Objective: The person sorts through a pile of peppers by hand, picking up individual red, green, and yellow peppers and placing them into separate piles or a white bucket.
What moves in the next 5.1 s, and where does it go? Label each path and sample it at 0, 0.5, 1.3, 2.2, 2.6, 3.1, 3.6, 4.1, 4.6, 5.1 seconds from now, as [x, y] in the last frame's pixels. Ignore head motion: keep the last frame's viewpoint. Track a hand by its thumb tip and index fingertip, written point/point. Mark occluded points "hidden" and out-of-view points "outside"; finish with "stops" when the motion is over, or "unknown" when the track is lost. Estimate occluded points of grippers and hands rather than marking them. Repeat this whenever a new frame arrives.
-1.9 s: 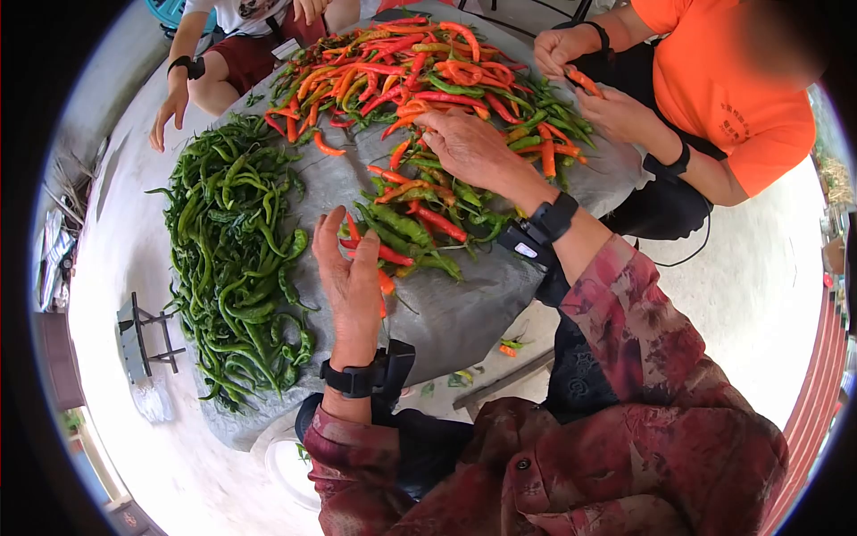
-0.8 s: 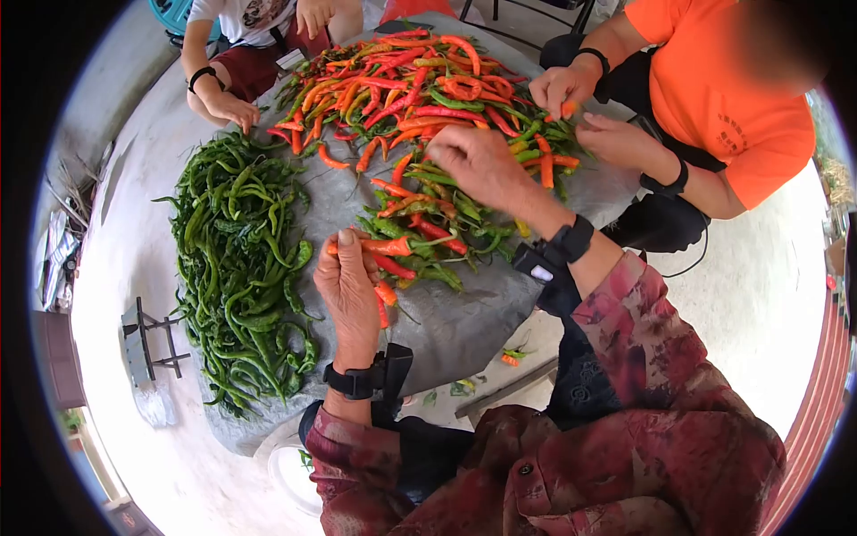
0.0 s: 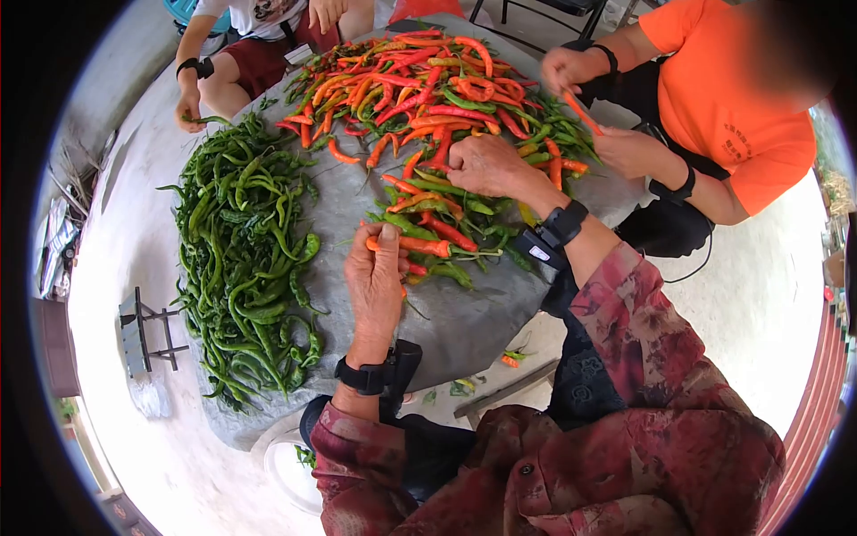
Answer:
small red pepper: [439, 153] [432, 231] [440, 239] [440, 239] [440, 239] [440, 239] hidden hidden hidden hidden
bunch of red and orange peppers: hidden hidden [446, 108] [448, 120] [453, 149] [489, 147] [439, 238] [441, 199] [431, 194] [433, 239]
left hand: [386, 224]/[402, 235] [400, 227]/[404, 229] [406, 227]/[410, 231] [402, 231]/[384, 210] [400, 232]/[378, 206] [391, 236]/[365, 212] [413, 238]/[399, 206] [401, 241]/[395, 212] [413, 256]/[428, 238] [407, 236]/[402, 221]
right hand: [460, 177]/[471, 171] [442, 223]/[442, 220] [462, 154]/[441, 126] [437, 136]/[444, 106] [457, 165]/[453, 136] [477, 149]/[475, 135] [444, 232]/[424, 221] [444, 208]/[424, 180] [444, 195]/[438, 174] [423, 251]/[418, 232]

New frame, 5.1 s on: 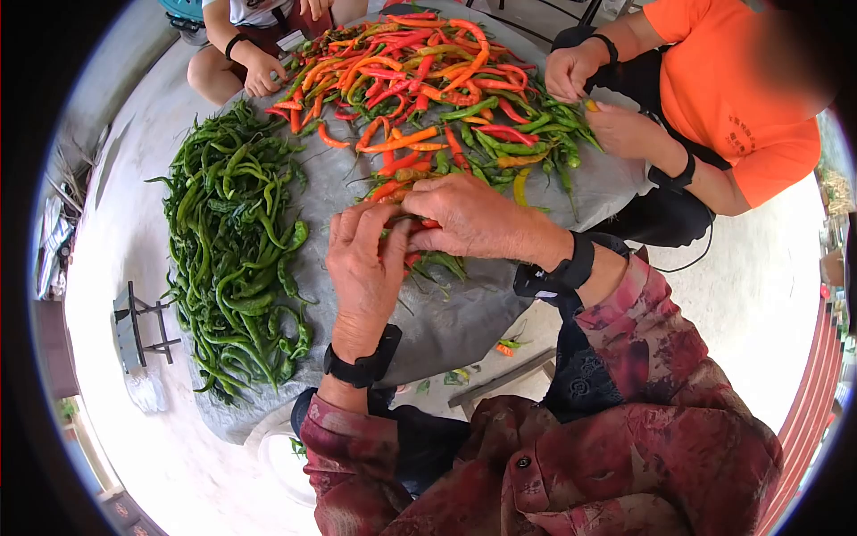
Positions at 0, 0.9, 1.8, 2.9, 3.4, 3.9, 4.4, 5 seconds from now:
long red-orange pepper: hidden [407, 118] [352, 204] [384, 235] [384, 235] [384, 235] [384, 235] hidden
thick orange pepper: hidden hidden hidden hidden [392, 167] [372, 210] [345, 206] [366, 233]
left hand: [396, 222]/[390, 206] [375, 217]/[368, 214] [303, 209]/[323, 216] [359, 204]/[362, 206] [351, 204]/[361, 209] [367, 203]/[376, 207] [286, 211]/[305, 214] [322, 204]/[344, 211]
right hand: [413, 237]/[408, 217] [428, 129]/[423, 114] [407, 207]/[415, 190] [407, 214]/[407, 206] [417, 173]/[412, 161] [395, 216]/[398, 196] [435, 157]/[440, 147] [420, 134]/[424, 123]

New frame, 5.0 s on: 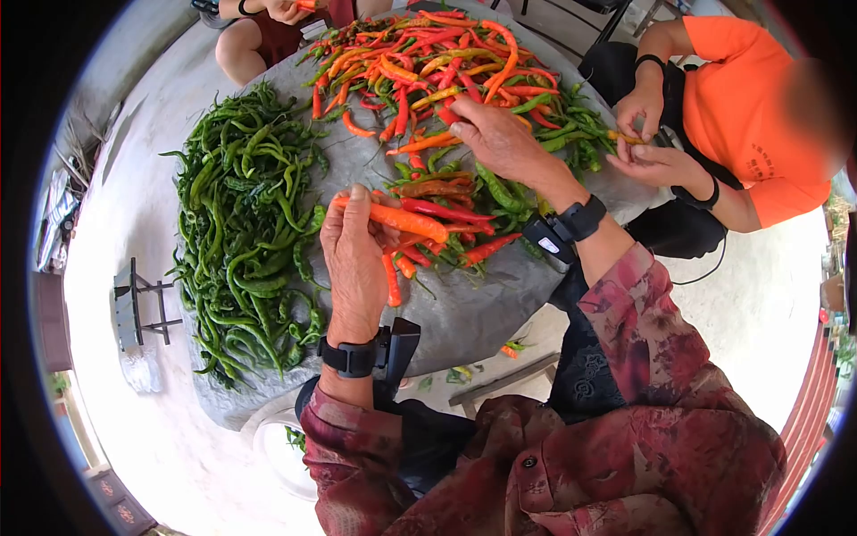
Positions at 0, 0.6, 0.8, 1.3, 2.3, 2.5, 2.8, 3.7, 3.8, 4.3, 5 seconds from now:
thick orange pepper: [399, 218] [397, 225] [387, 226] [415, 235] [420, 236] [421, 238] [415, 236] [424, 251] stops
glossy red pepper: [449, 114] [421, 191] [417, 191] [442, 209] [452, 222] [451, 226] [443, 219] [454, 211] stops
slender orange pepper: [423, 143] [423, 143] [423, 143] [426, 148] [430, 188] [436, 203] [451, 197] hidden hidden hidden hidden
long tapered orange pepper: hidden hidden hidden hidden [435, 146] [427, 174] [470, 147] [418, 191] [409, 209] [381, 199] [401, 198]
left hand: [354, 186]/[376, 195] [361, 187]/[380, 195] [351, 189]/[366, 196] [388, 193]/[404, 203] [409, 194]/[421, 188] [414, 202]/[424, 196] [401, 195]/[408, 195] [400, 198]/[377, 173] [394, 200]/[400, 189] [319, 191]/[344, 189] [360, 189]/[372, 191]
right hand: [452, 128]/[456, 117] [439, 197]/[445, 177] [452, 144]/[444, 129] [448, 155]/[450, 142] [440, 181]/[446, 169] [441, 206]/[442, 186] [476, 187]/[478, 173] [447, 208]/[436, 185] [443, 224]/[429, 203] [437, 153]/[413, 149] [457, 121]/[463, 104]

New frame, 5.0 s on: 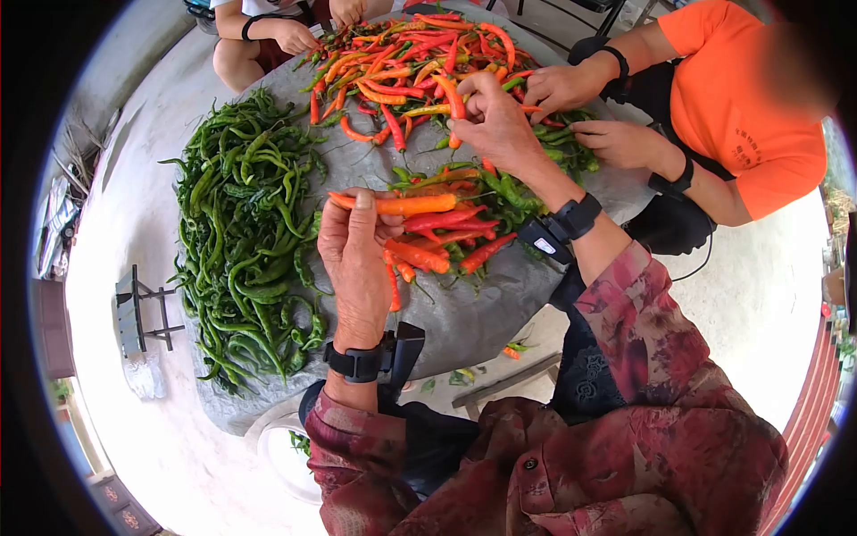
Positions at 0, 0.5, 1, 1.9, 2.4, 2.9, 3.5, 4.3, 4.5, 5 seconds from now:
long tapered orange pepper: [399, 204] [392, 210] [395, 208] [443, 224] [454, 233] stops
curved orange-red pepper: [451, 99] [456, 185] [423, 169] [438, 198] [436, 193] [413, 193] [413, 193] [413, 193] [413, 193] hidden
curved green pepper: hidden hidden hidden hidden [507, 132] [430, 182] [417, 174] [417, 174] [417, 174] hidden
smooth orange pepper: hidden hidden hidden hidden hidden hidden hidden [485, 159] [490, 154] [457, 164]
thin red pepper: hidden hidden hidden hidden hidden hidden [394, 134] [464, 148] [497, 143] [492, 214]
left hand: [359, 195]/[371, 197] [386, 199]/[384, 196] [368, 202]/[369, 200] [381, 202]/[381, 199] [401, 200]/[385, 198] [406, 204]/[391, 197] [405, 208]/[392, 199] [412, 212]/[393, 194] [427, 219]/[403, 191] [449, 195]/[431, 165]
right hand: [454, 125]/[459, 108] [435, 202]/[440, 184] [492, 121]/[485, 119] [507, 180]/[516, 171] [511, 153]/[525, 148] [447, 182]/[445, 169] [398, 134]/[385, 114] [475, 139]/[471, 132] [518, 147]/[519, 145] [499, 214]/[490, 211]

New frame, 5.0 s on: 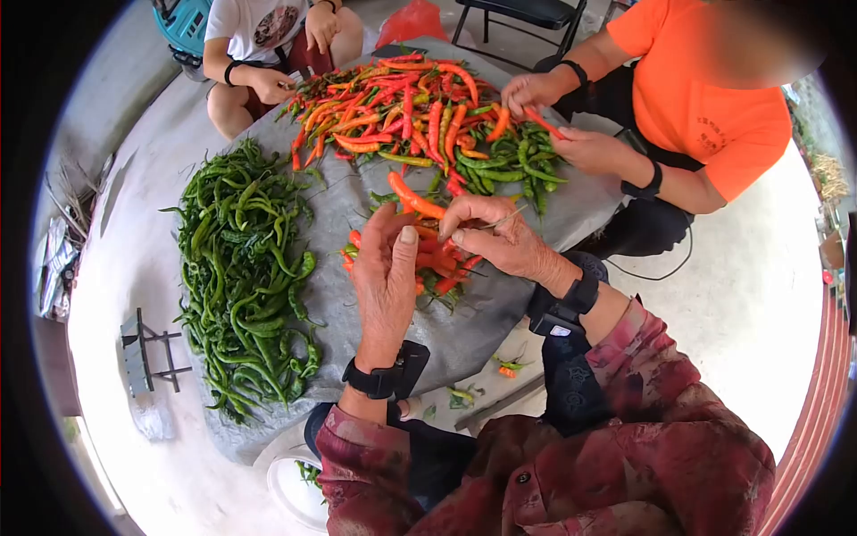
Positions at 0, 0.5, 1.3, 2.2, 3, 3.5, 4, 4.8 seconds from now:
smooth orange pepper: [415, 198] [401, 227] hidden hidden hidden hidden hidden hidden
thin red pepper: [451, 239] [460, 231] [444, 220] hidden hidden hidden hidden hidden
red pepper with orange tip: hidden hidden hidden [458, 185] [412, 223] [410, 248] [415, 238] hidden
left hand: [408, 226]/[394, 202] [374, 207]/[383, 191] [431, 224]/[423, 212] [375, 221]/[367, 212] [393, 236]/[367, 216] [418, 244]/[413, 226] [360, 238]/[331, 212] [400, 251]/[403, 227]
right hand: [457, 238]/[449, 236] [466, 205]/[451, 181] [442, 230]/[423, 181] [461, 175]/[457, 168] [441, 240]/[425, 217] [431, 258]/[425, 240] [476, 159]/[467, 150] [480, 196]/[473, 175]

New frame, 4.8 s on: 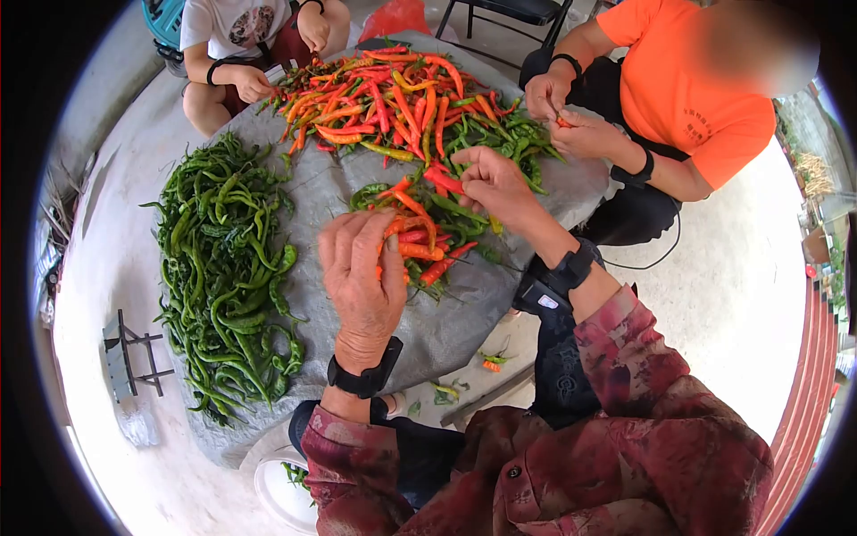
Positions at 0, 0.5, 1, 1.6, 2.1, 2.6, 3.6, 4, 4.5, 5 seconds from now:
crimson pepper: [446, 181] [405, 230] [424, 231] hidden hidden hidden hidden hidden hidden hidden
yellow pepper: [495, 204] [495, 204] [492, 208] [447, 202] [404, 212] [408, 200] hidden hidden hidden hidden
long red pepper: hidden hidden [442, 177] [442, 177] [442, 177] [422, 152] [399, 160] [353, 221] [373, 206] [418, 196]
left hand: [385, 238]/[388, 213] [393, 230]/[390, 203] [391, 234]/[381, 207] [440, 253]/[424, 221] [399, 235]/[391, 217] [397, 235]/[387, 202] [396, 228]/[380, 198] [350, 219]/[357, 214] [328, 229]/[307, 207] [406, 242]/[398, 208]
right hand: [464, 185]/[457, 164] [418, 242]/[406, 226] [487, 214]/[489, 194] [450, 215]/[435, 161] [458, 174]/[452, 153] [432, 180]/[432, 178] [420, 174]/[409, 155] [395, 235]/[385, 206] [412, 207]/[401, 184] [419, 153]/[410, 150]

